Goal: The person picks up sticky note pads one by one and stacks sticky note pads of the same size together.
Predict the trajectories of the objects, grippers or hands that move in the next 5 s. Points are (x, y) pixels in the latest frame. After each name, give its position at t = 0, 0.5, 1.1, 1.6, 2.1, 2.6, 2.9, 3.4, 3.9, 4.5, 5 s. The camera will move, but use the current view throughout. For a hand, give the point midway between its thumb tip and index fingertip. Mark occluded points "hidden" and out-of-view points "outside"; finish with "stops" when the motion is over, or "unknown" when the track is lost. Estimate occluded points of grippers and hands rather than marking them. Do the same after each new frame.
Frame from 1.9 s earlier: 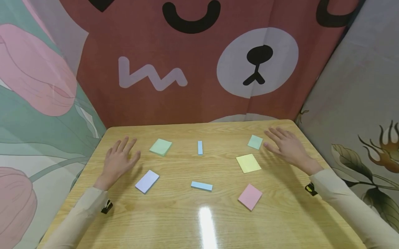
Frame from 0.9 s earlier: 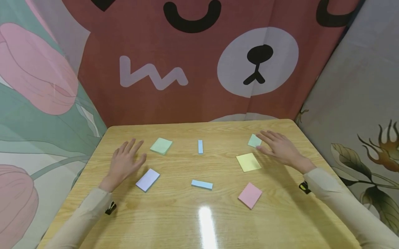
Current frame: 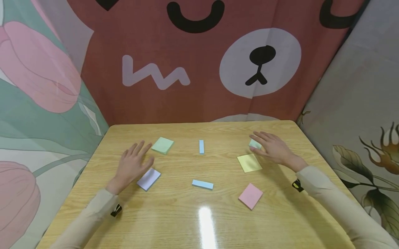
left hand: (153, 151) (157, 153) (163, 156) (169, 159) (173, 159) (178, 160) (181, 161) (187, 164) (191, 167) (194, 172) (195, 179)
right hand: (253, 143) (248, 143) (243, 145) (237, 147) (231, 147) (223, 147) (220, 148) (214, 147) (211, 147) (208, 149) (205, 150)

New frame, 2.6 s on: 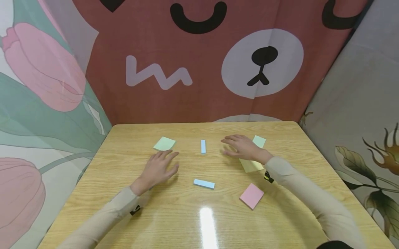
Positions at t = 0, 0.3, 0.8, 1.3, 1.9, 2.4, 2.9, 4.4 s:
left hand: (180, 159) (183, 160) (188, 163) (192, 166) (195, 171) (196, 178) (197, 182) (196, 185)
right hand: (224, 147) (221, 148) (216, 147) (213, 147) (210, 148) (207, 150) stops

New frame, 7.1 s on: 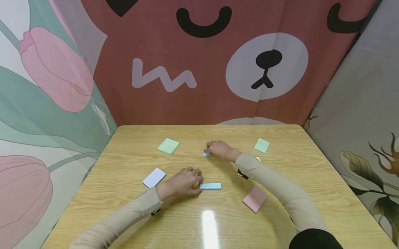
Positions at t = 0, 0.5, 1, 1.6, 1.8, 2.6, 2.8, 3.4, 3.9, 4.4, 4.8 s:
narrow light blue sticky note pad: (209, 151) (209, 152) (211, 152) (212, 154) (213, 155) (217, 160) (217, 162) (219, 167) (220, 172) (221, 178) (219, 180)
right hand: (208, 156) (209, 156) (210, 155) (212, 157) (213, 158) (217, 163) (217, 164) (219, 169) (220, 174) (221, 180) (218, 182)

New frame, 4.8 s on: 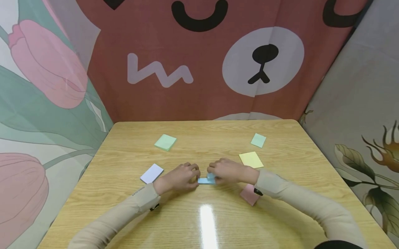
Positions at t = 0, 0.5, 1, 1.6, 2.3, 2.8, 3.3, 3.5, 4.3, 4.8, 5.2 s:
narrow light blue sticky note pad: (216, 176) (212, 177) (211, 176) (209, 173) (207, 178) stops
right hand: (215, 178) (211, 179) (211, 177) (209, 174) (205, 181) (206, 182) (215, 182) (217, 182) stops

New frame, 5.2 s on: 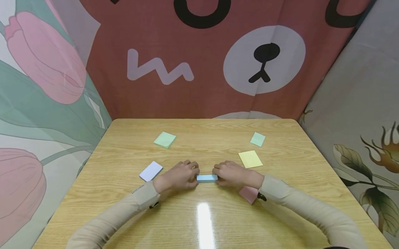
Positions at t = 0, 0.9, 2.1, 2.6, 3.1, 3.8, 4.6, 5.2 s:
left hand: (199, 180) (195, 182) (191, 172) (185, 167) (176, 166) (169, 166) (161, 167) (161, 167)
right hand: (218, 180) (220, 178) (228, 168) (230, 168) (233, 169) (238, 166) (246, 162) (251, 160)

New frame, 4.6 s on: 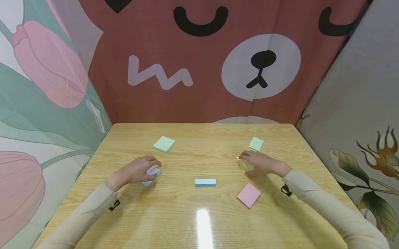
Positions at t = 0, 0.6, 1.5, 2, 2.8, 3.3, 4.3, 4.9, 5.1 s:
left hand: (160, 171) (160, 170) (165, 161) (167, 157) (167, 148) (166, 144) (168, 150) stops

